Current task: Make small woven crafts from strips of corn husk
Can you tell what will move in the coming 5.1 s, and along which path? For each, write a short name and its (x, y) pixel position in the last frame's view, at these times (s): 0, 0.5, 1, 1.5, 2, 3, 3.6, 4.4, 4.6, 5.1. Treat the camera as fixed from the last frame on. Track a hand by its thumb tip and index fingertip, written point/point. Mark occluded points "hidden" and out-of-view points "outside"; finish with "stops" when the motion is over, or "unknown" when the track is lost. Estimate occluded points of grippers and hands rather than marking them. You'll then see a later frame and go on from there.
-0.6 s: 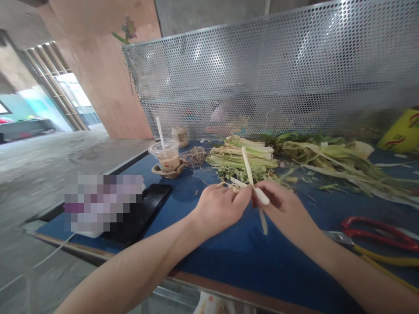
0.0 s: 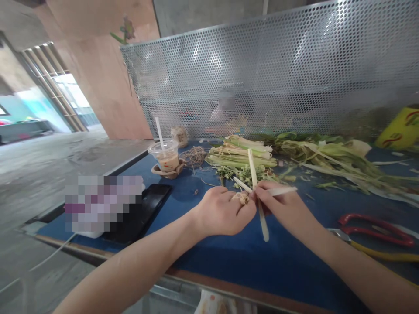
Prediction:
woven corn husk strips: (256, 191) (257, 189) (259, 190) (258, 185) (246, 180) (247, 188) (245, 192) (244, 188) (242, 185) (248, 193)
left hand: (251, 201)/(248, 202) (247, 202)/(255, 194) (246, 199)/(250, 195) (244, 194)/(244, 171) (249, 183)/(252, 177) (250, 190)/(248, 182) (251, 200)/(251, 186) (248, 194)/(247, 187) (246, 191)/(246, 188) (256, 202)/(252, 197)
right hand: (254, 187)/(258, 203) (256, 187)/(265, 207) (259, 184)/(260, 207) (257, 193)/(256, 199) (257, 196)/(250, 195) (254, 190)/(256, 191) (251, 193)/(254, 193) (263, 207)/(252, 195) (263, 213)/(250, 191) (253, 194)/(258, 199)

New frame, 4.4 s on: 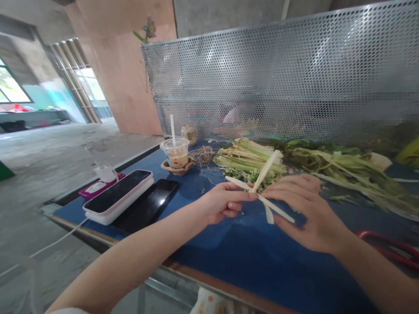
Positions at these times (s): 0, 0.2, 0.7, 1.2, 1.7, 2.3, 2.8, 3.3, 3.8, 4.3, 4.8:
woven corn husk strips: (255, 191) (254, 189) (259, 197) (264, 194) (253, 190) (267, 211) (270, 224) (273, 223) (272, 227) (269, 221) (267, 217)
left hand: (260, 197)/(258, 191) (258, 195)/(257, 191) (268, 206)/(262, 201) (270, 203)/(265, 204) (272, 203)/(265, 208) (273, 214)/(268, 228) (276, 218)/(264, 228) (272, 213)/(269, 228) (267, 234)/(271, 231) (271, 231)/(271, 228) (268, 228)/(271, 226)
right hand: (275, 213)/(264, 199) (274, 219)/(262, 195) (264, 198)/(268, 204) (269, 191)/(271, 191) (276, 197)/(255, 184) (264, 202)/(256, 198) (275, 219)/(263, 223) (281, 215)/(273, 222) (287, 225)/(284, 238) (280, 227)/(279, 240) (273, 222)/(264, 206)

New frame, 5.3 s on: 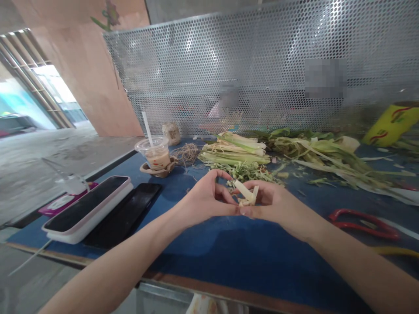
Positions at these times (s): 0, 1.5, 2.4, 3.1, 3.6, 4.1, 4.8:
woven corn husk strips: (247, 198) (248, 194) (255, 220) (235, 184) (234, 184) (240, 184) (245, 190)
left hand: (244, 211)/(231, 182) (254, 195)/(254, 204) (267, 216)/(242, 237) (249, 187)/(240, 199) (241, 182)/(235, 197) (239, 179)/(241, 167) (240, 185)/(244, 169)
right hand: (237, 209)/(236, 196) (258, 177)/(270, 186) (247, 203)/(244, 202) (247, 197)/(253, 205) (254, 198)/(271, 223) (239, 191)/(234, 180) (238, 196)/(237, 196)

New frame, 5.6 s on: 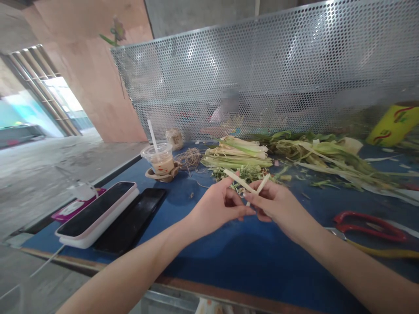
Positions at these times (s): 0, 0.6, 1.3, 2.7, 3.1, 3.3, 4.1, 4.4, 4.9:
woven corn husk strips: (253, 192) (254, 187) (246, 196) (252, 189) (247, 198) (247, 196) (242, 189) (234, 188) (237, 191)
left hand: (255, 211)/(246, 179) (257, 211)/(251, 184) (259, 201)/(257, 206) (256, 206)/(261, 189) (242, 188)/(233, 218) (234, 180)/(225, 218) unknown
right hand: (244, 191)/(247, 192) (251, 181)/(247, 187) (252, 187)/(254, 194) (247, 191)/(245, 194) (243, 200)/(243, 211) (243, 195)/(247, 212) (247, 191)/(256, 196) (248, 196)/(250, 206) (255, 194)/(259, 207)

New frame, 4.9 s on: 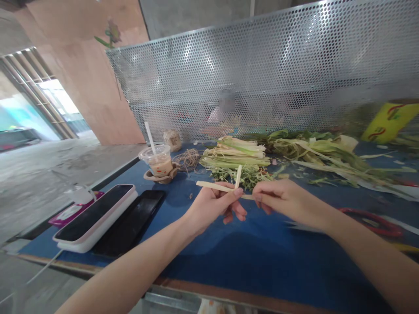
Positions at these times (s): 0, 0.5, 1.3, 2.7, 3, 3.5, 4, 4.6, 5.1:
woven corn husk strips: (235, 191) (244, 207) (243, 202) (238, 189) (240, 194) (234, 190) (236, 187) (241, 189) (240, 194)
left hand: (245, 188)/(243, 200) (255, 201)/(250, 215) (242, 187)/(251, 209) (240, 180)/(245, 197) (241, 181)/(248, 198) (245, 191)/(249, 189) (245, 192)/(242, 180) (246, 194)/(243, 179) (247, 200)/(245, 191)
right hand: (253, 194)/(257, 206) (253, 199)/(254, 207) (255, 188)/(248, 192) (245, 209)/(235, 200) (246, 206)/(239, 209) (249, 198)/(243, 203) (246, 195)/(250, 199) (245, 190)/(253, 193) (250, 199)/(248, 202)

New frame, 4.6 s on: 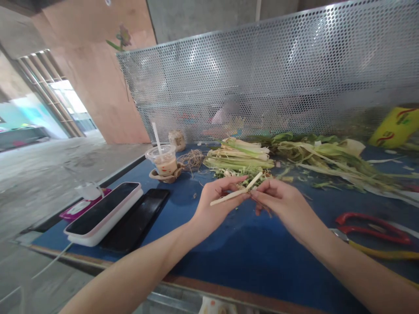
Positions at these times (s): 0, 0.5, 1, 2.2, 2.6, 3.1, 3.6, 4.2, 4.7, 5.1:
woven corn husk strips: (246, 189) (245, 194) (249, 193) (246, 196) (250, 199) (255, 209) (256, 205) (255, 205) (254, 215) (254, 209)
left hand: (251, 195)/(248, 180) (252, 200)/(250, 192) (257, 199)/(255, 202) (255, 203)/(252, 214) (254, 199)/(256, 215) (260, 212)/(262, 219) (254, 202)/(265, 202) (251, 204)/(264, 202) (254, 227)/(263, 215) (255, 224)/(263, 216)
right hand: (250, 190)/(258, 194) (255, 199)/(253, 202) (252, 195)/(259, 201) (254, 199)/(253, 203) (257, 201)/(258, 204) (260, 205)/(247, 207) (269, 207)/(257, 211) (270, 219)/(251, 216) (270, 237)/(254, 239) (268, 211)/(252, 202)

